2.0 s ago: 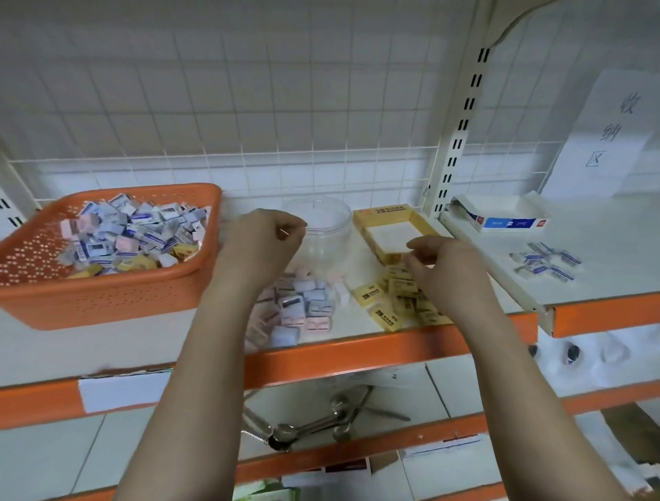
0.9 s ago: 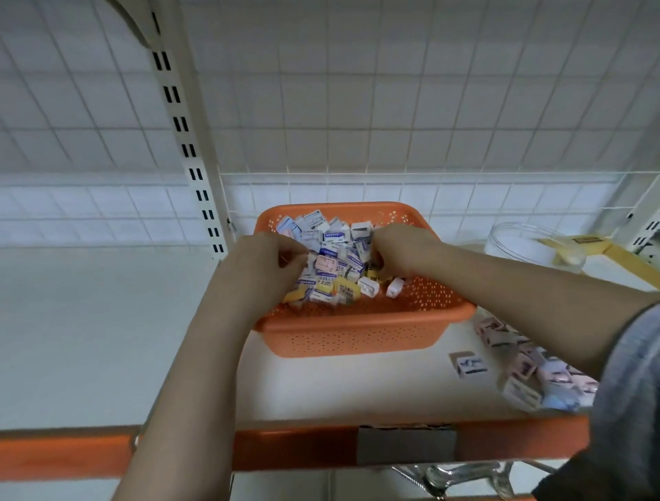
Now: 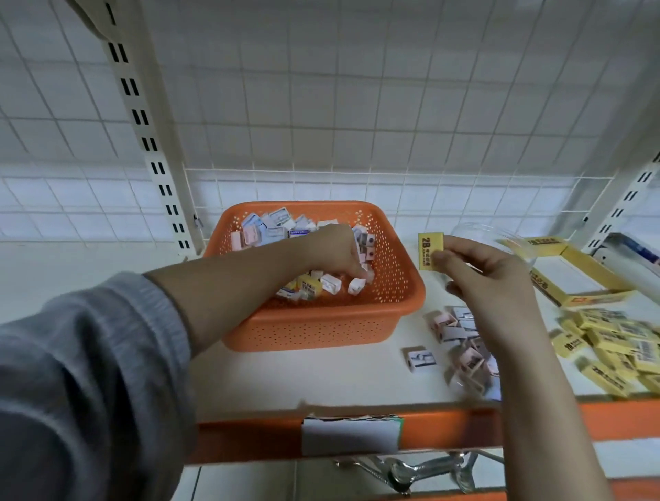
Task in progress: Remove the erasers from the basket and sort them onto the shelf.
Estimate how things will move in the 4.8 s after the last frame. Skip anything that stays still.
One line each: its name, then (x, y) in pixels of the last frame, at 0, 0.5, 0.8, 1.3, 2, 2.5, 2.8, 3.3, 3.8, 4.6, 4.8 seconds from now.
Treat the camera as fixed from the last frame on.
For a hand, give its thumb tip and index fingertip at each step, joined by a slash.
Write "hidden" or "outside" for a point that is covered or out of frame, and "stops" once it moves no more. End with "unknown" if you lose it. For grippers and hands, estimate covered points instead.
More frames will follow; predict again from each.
yellow 2B eraser: (430, 251) (442, 257) (474, 262) (648, 313) outside (624, 316) hidden hidden hidden hidden hidden
white pencil sharpener: (357, 285) (359, 261) (397, 245) (496, 323) hidden hidden hidden hidden hidden hidden hidden
white eraser with blue sleeve: hidden hidden hidden hidden hidden hidden hidden hidden (318, 245) (393, 237) (408, 243)
left hand: (370, 277)/(352, 274) (355, 255)/(356, 255) (392, 233)/(404, 231) (493, 312)/(490, 319) (540, 306)/(556, 318) (533, 276)/(528, 266) (419, 253)/(424, 247) (248, 248)/(262, 246) (248, 255)/(261, 248) (314, 254)/(316, 236) (313, 266)/(315, 251)
right hand: (438, 251)/(431, 239) (446, 258)/(442, 243) (481, 263)/(478, 249) (640, 309)/(634, 295) outside/(657, 302) (636, 302)/(622, 293) (553, 288)/(544, 271) (355, 253)/(354, 231) (322, 253)/(340, 250) (410, 250)/(403, 239) (422, 257)/(415, 246)

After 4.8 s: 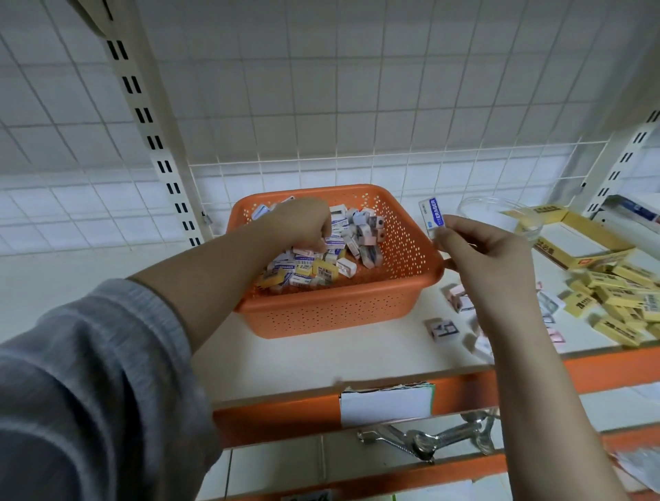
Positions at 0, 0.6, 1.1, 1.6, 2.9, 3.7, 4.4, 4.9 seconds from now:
white eraser with blue sleeve: (432, 215) (473, 218) outside outside outside stops
white eraser with blue sleeve: hidden (363, 224) (600, 268) outside hidden hidden hidden hidden
light blue pencil sharpener: hidden hidden hidden hidden hidden (368, 219) (396, 205) (421, 192)
left hand: (328, 251)/(328, 236) (353, 227)/(354, 209) (588, 276)/(585, 257) outside (607, 215)/(597, 208) (304, 235)/(309, 233) (290, 236)/(296, 231) (318, 256)/(322, 248)
right hand: (441, 229)/(432, 220) (481, 233)/(475, 222) outside outside outside (380, 218)/(369, 204) (361, 213)/(371, 209) (419, 195)/(419, 177)

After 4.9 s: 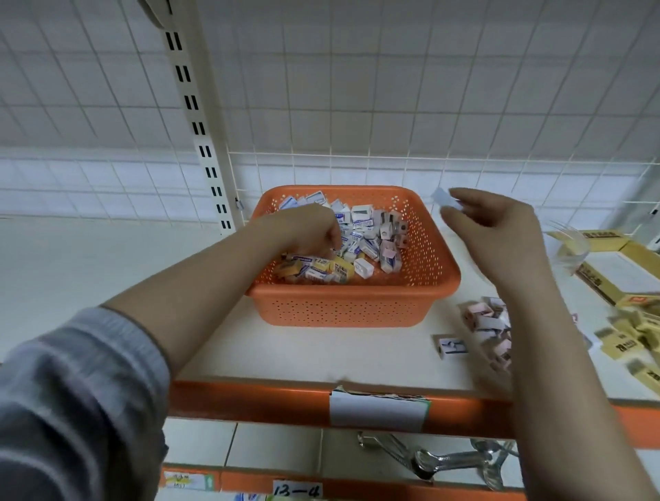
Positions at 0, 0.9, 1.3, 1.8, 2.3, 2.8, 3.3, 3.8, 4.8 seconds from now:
light blue pencil sharpener: (444, 199) (508, 275) (514, 296) (494, 287) (475, 279) stops
yellow 2B eraser: hidden (406, 219) (453, 238) (618, 290) outside hidden hidden hidden hidden
white pencil sharpener: (363, 268) (363, 268) (363, 268) (363, 268) (363, 268) (363, 268) (363, 268) (361, 268) (406, 232)
left hand: (335, 253)/(341, 245) (417, 217)/(399, 213) (462, 234)/(455, 226) (628, 292)/(618, 286) outside (569, 261)/(562, 257) (332, 240)/(338, 237) (282, 233)/(292, 230) (326, 249)/(332, 232)
right hand: (441, 202)/(445, 184) (508, 284)/(513, 260) (513, 295)/(526, 280) outside outside outside (422, 238)/(417, 218) (357, 269)/(367, 255) (410, 235)/(411, 230)

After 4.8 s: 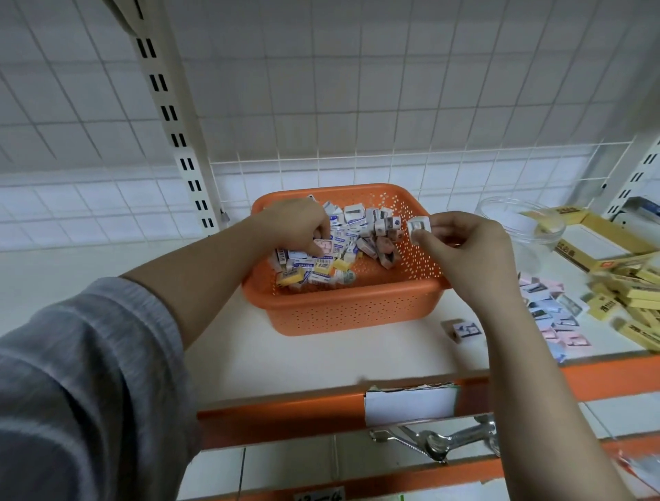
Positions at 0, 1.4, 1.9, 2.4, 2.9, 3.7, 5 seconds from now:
white pencil sharpener: (419, 227) (586, 301) (586, 301) hidden hidden hidden hidden
pink pencil sharpener: (323, 247) (510, 305) (518, 326) hidden hidden hidden hidden
white pencil sharpener: hidden hidden hidden hidden (380, 222) (410, 237) (570, 278)
light blue pencil sharpener: hidden hidden hidden hidden hidden (312, 212) (482, 280)
left hand: (326, 252)/(328, 235) (507, 302)/(487, 299) (496, 283)/(486, 268) (325, 233)/(330, 225) (296, 223)/(304, 216) (317, 218)/(315, 214) (470, 269)/(476, 260)
right hand: (417, 230)/(419, 225) (540, 263)/(532, 266) (550, 268)/(536, 264) (403, 213)/(394, 204) (396, 214)/(394, 213) (412, 236)/(413, 229) (580, 274)/(575, 266)

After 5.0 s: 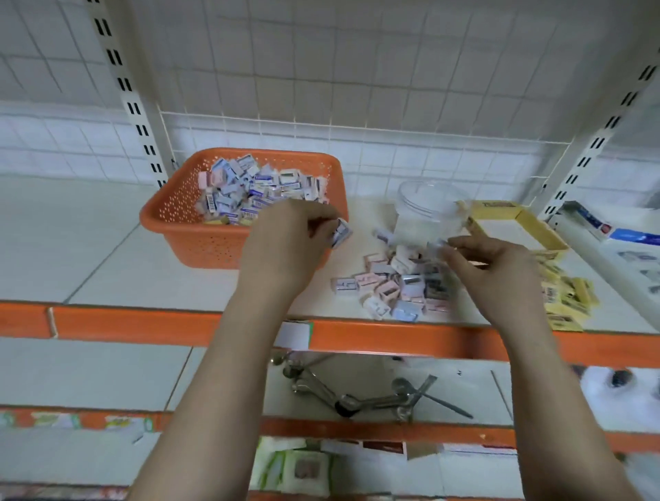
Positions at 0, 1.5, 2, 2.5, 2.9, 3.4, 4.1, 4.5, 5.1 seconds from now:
white pencil sharpener: (289, 177) (289, 177) (288, 175) (294, 157) (292, 175) (294, 184) (407, 206) (421, 259) (413, 269)
light blue pencil sharpener: hidden hidden hidden hidden hidden (245, 158) (312, 182) (362, 265) hidden
left hand: (327, 220)/(338, 215) (223, 184)/(232, 180) (210, 179)/(222, 176) (214, 168)/(225, 168) (243, 162)/(244, 160) (233, 144)/(237, 157) (298, 174)/(307, 176) (353, 256)/(357, 258) (356, 255)/(358, 253)
right hand: (443, 245)/(446, 239) (315, 188)/(313, 177) (291, 173)/(295, 167) (294, 157)/(297, 150) (297, 176)/(301, 167) (299, 186)/(301, 173) (412, 203)/(415, 197) (424, 252)/(420, 249) (453, 266)/(447, 257)

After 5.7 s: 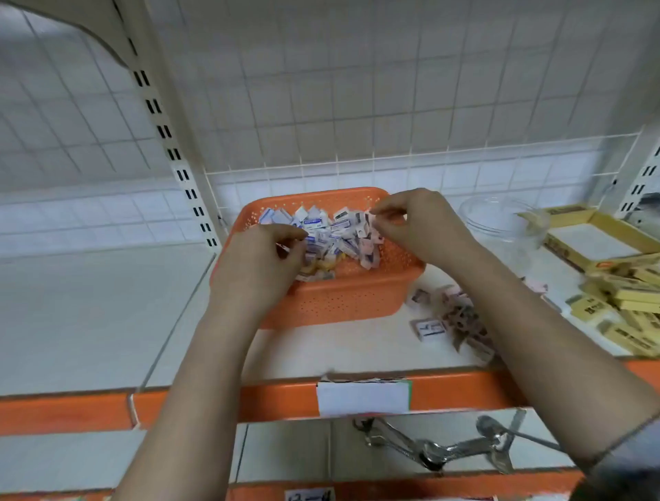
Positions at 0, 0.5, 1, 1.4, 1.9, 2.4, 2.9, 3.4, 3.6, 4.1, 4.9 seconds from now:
white pencil sharpener: hidden hidden (348, 223) (351, 227) (462, 248) (556, 275) (536, 314) (549, 318) hidden hidden hidden
pale lavender pencil sharpener: hidden hidden hidden hidden (347, 224) (461, 321) (442, 341) (443, 354) stops
pink pencil sharpener: hidden hidden hidden hidden hidden hidden hidden hidden hidden (360, 237) (366, 200)
left hand: (300, 239)/(308, 230) (270, 238)/(280, 229) (264, 215)/(288, 206) (281, 217)/(278, 215) (354, 235)/(351, 201) (481, 330)/(461, 298) (450, 348)/(451, 320) (433, 300)/(431, 280) (364, 259)/(362, 244) (268, 232)/(272, 223) (292, 213)/(299, 206)
right hand: (376, 218)/(369, 210) (362, 229)/(361, 228) (353, 231)/(348, 212) (356, 235)/(350, 213) (461, 260)/(463, 235) (556, 276)/(548, 259) (546, 310)/(536, 294) (526, 271)/(511, 255) (461, 246)/(448, 230) (358, 249)/(363, 232) (367, 200)/(363, 189)

